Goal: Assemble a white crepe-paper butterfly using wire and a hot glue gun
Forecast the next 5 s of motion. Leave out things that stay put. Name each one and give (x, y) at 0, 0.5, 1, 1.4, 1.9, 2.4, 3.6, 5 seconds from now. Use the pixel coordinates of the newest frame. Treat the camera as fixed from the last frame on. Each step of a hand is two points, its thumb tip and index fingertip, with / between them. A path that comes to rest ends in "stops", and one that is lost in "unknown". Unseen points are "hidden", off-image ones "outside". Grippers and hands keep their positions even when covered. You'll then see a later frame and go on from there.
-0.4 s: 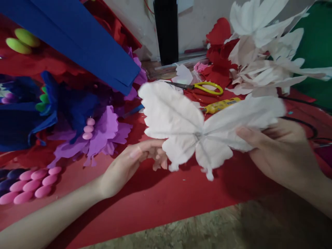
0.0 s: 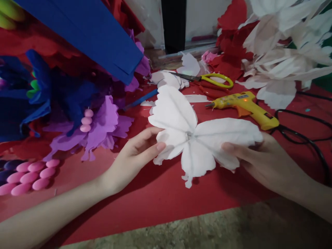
white crepe-paper butterfly: (189, 136) (180, 144) (180, 150) (182, 149) (187, 137) (193, 143) (177, 140) (179, 143)
left hand: (168, 142)/(170, 139) (172, 147)/(164, 130) (178, 149)/(162, 132) (178, 145)/(163, 129) (168, 163)/(183, 135) (169, 152)/(193, 145) (176, 145)/(166, 154) (176, 147)/(173, 149)
right hand: (218, 153)/(219, 152) (206, 166)/(213, 174) (201, 168)/(214, 184) (203, 171)/(216, 186) (216, 154)/(205, 151) unknown

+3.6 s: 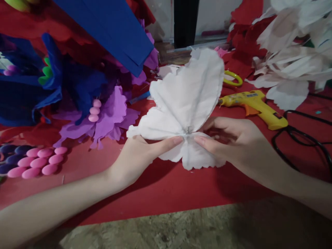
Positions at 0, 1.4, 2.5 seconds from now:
left hand: (185, 138)/(174, 146) (185, 140)/(181, 142) (187, 141)/(184, 135)
right hand: (193, 140)/(191, 143) (186, 142)/(188, 146) (183, 150)/(186, 152)

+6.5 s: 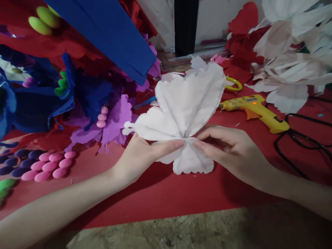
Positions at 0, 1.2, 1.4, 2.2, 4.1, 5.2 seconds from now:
white crepe-paper butterfly: (185, 136) (182, 137) (182, 137) (183, 136) (189, 141) (194, 135)
left hand: (185, 142)/(182, 132) (182, 141)/(175, 141) (182, 141)/(176, 140) (183, 140)/(175, 140) (186, 151)/(181, 149) (180, 132)/(162, 155)
right hand: (194, 143)/(192, 151) (192, 146)/(189, 154) (191, 147)/(189, 156) (192, 144)/(192, 154) (197, 133)/(203, 148) (201, 130)/(200, 139)

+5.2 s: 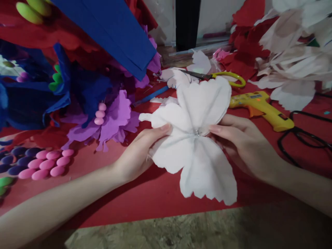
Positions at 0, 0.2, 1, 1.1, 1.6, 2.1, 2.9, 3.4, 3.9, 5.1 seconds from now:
white crepe-paper butterfly: (196, 133) (197, 126) (190, 131) (188, 132) (187, 129) (188, 130) (193, 120) (181, 115) hidden (191, 140)
left hand: (181, 129)/(163, 153) (180, 126)/(169, 144) (188, 143)/(180, 138) (188, 143)/(181, 137) (184, 139)/(178, 128) (185, 142)/(177, 136) (167, 135)/(188, 124) (164, 114)/(162, 127) (164, 111)/(174, 148) (189, 147)/(191, 160)
right hand: (203, 127)/(202, 136) (207, 123)/(210, 137) (212, 119)/(214, 129) (210, 120)/(211, 125) (197, 131)/(215, 139) (193, 137)/(212, 147) (202, 119)/(220, 133) (215, 111)/(222, 107) unknown

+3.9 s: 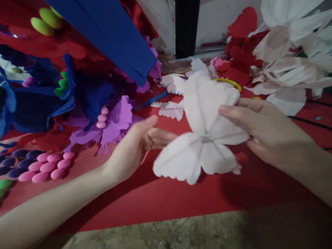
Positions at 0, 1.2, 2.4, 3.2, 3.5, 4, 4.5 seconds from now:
white crepe-paper butterfly: hidden (189, 144) (188, 141) (171, 124) (178, 142) (186, 149) (185, 152)
left hand: (164, 117)/(174, 151) (188, 151)/(190, 163) (159, 142)/(174, 150) (171, 132)/(167, 149) (179, 143)/(180, 144) (187, 151)/(189, 156) (189, 150)/(192, 151)

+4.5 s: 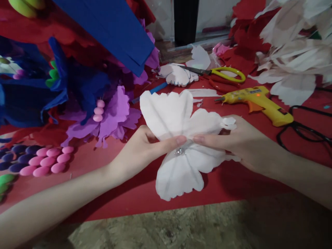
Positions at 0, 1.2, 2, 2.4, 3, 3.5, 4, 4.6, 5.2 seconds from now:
white crepe-paper butterfly: (184, 144) (179, 149) (179, 152) (179, 152) (178, 147) (176, 145) (180, 147) (185, 151) (183, 151)
left hand: (189, 142)/(192, 142) (196, 143)/(196, 129) (197, 153)/(192, 139) (195, 151)/(192, 144) (186, 138)/(191, 128) (185, 137)/(184, 118) (191, 141)/(191, 122) (194, 137)/(202, 136) (182, 145)/(180, 151)
right hand: (190, 149)/(186, 139) (189, 145)/(192, 149) (187, 148)/(192, 151) (188, 147)/(193, 150) (195, 128)/(211, 138) (214, 98)/(204, 119) (189, 150)/(185, 144) (194, 145)/(188, 137) (193, 147)/(187, 138)

